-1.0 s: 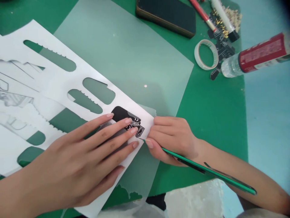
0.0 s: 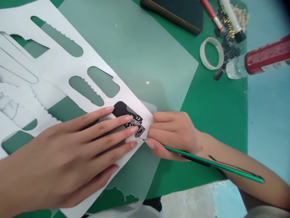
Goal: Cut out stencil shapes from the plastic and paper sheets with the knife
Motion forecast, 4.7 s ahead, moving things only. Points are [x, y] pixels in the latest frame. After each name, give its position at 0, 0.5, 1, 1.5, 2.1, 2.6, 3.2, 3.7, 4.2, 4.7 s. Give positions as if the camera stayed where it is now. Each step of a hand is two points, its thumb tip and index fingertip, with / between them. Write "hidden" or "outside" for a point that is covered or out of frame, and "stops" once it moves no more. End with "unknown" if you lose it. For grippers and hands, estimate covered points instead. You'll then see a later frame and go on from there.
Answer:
green craft knife: [203, 160] [201, 161] [200, 160] [198, 157] [197, 155] [197, 148] [198, 148] [200, 145] [199, 144] [208, 160]
white paper sheet with cutouts: [55, 68] [55, 68] [56, 67] [59, 67] [60, 66] [62, 67] stops
left hand: [116, 166]/[137, 142] [117, 166]/[138, 142] [116, 167]/[137, 143] [116, 168]/[139, 143] [115, 167]/[139, 142] [115, 169]/[140, 147] stops
right hand: [145, 140]/[156, 149] [145, 139]/[156, 149] [144, 140]/[159, 149] [141, 143]/[159, 145] [142, 143]/[159, 144] [143, 144]/[163, 144] [145, 146]/[165, 143] [145, 147]/[165, 141] [146, 147]/[166, 140] [146, 146]/[165, 146]

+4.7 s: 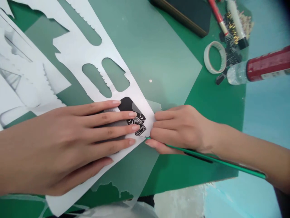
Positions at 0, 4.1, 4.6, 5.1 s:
green craft knife: [204, 157] [192, 162] stops
white paper sheet with cutouts: [71, 53] [62, 54] stops
left hand: [111, 162]/[139, 141] [109, 168]/[133, 143] stops
right hand: [145, 140]/[163, 142] [149, 123]/[158, 145] stops

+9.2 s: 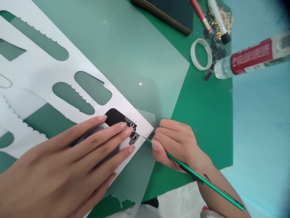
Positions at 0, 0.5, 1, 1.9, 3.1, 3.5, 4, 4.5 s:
green craft knife: [191, 172] [192, 173] [215, 172] [205, 199] [190, 174] [189, 175] [184, 174] [180, 164]
white paper sheet with cutouts: hidden [37, 69] [42, 65] [53, 57] [98, 64] [97, 66] [97, 67] [96, 69]
right hand: [150, 136]/[160, 156] [150, 137]/[161, 157] [168, 139]/[173, 159] [160, 195]/[157, 192] [129, 167]/[141, 162] [128, 169]/[141, 163] [128, 168]/[145, 160] [131, 165]/[145, 154]

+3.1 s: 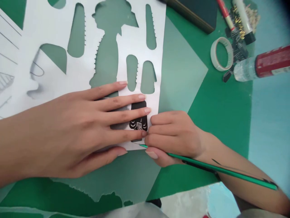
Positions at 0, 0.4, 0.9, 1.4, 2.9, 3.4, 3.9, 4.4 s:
green craft knife: [206, 165] [206, 166] [198, 167] [194, 156] [191, 156] [192, 156] stops
left hand: [124, 151]/[143, 134] [126, 149]/[144, 133] [124, 152]/[145, 134] [124, 150]/[147, 131] [122, 153]/[147, 130] [122, 154]/[147, 131] stops
right hand: [140, 150]/[150, 151] [139, 151]/[149, 152] [138, 153]/[154, 151] [140, 151]/[154, 145] [145, 154]/[157, 143] [146, 153]/[159, 144] [147, 153]/[161, 144] [148, 153]/[162, 144]

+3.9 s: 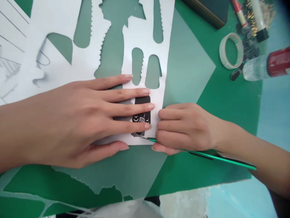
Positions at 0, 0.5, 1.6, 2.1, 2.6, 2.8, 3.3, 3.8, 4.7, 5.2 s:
green craft knife: [199, 154] [198, 153] [204, 152] [206, 154] [218, 210] [210, 203] [200, 199] [201, 198] [209, 198] [281, 180]
white paper sheet with cutouts: [130, 39] [130, 39] [129, 39] [130, 39] [131, 33] [129, 38] [128, 41] [127, 44] [125, 48] [131, 45]
left hand: [126, 147]/[150, 127] [127, 147]/[149, 128] [127, 147]/[147, 128] [127, 146]/[147, 128] [128, 149]/[147, 134] [127, 148]/[145, 132] [120, 148]/[142, 131] unknown
right hand: [150, 149]/[163, 141] [150, 149]/[165, 141] [154, 147]/[173, 143] [161, 150]/[174, 147] [162, 200]/[160, 166] [156, 196]/[156, 161] [147, 200]/[158, 163] [150, 194]/[158, 164] [155, 192]/[157, 162] [231, 161]/[186, 163]

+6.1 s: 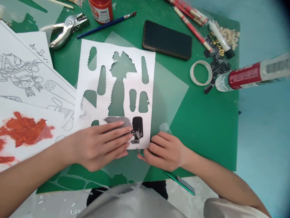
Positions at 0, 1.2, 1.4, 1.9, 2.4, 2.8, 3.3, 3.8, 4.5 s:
green craft knife: [167, 173] [180, 157] [180, 153] [175, 160] [174, 165] [174, 166] stops
white paper sheet with cutouts: [127, 87] [133, 95] [149, 94] [148, 94] [146, 98] stops
left hand: [122, 148]/[128, 145] [127, 144]/[137, 132] [138, 141]/[148, 120] [140, 147]/[151, 119] [140, 150]/[151, 122] [140, 151]/[150, 121] [140, 152]/[154, 123] [140, 151]/[153, 123] [141, 152]/[150, 120]
right hand: [137, 153]/[148, 153] [156, 150]/[159, 152] [155, 145]/[160, 148] [145, 143]/[154, 152] [141, 143]/[150, 153] [141, 143]/[150, 154] [140, 144]/[149, 153] stops

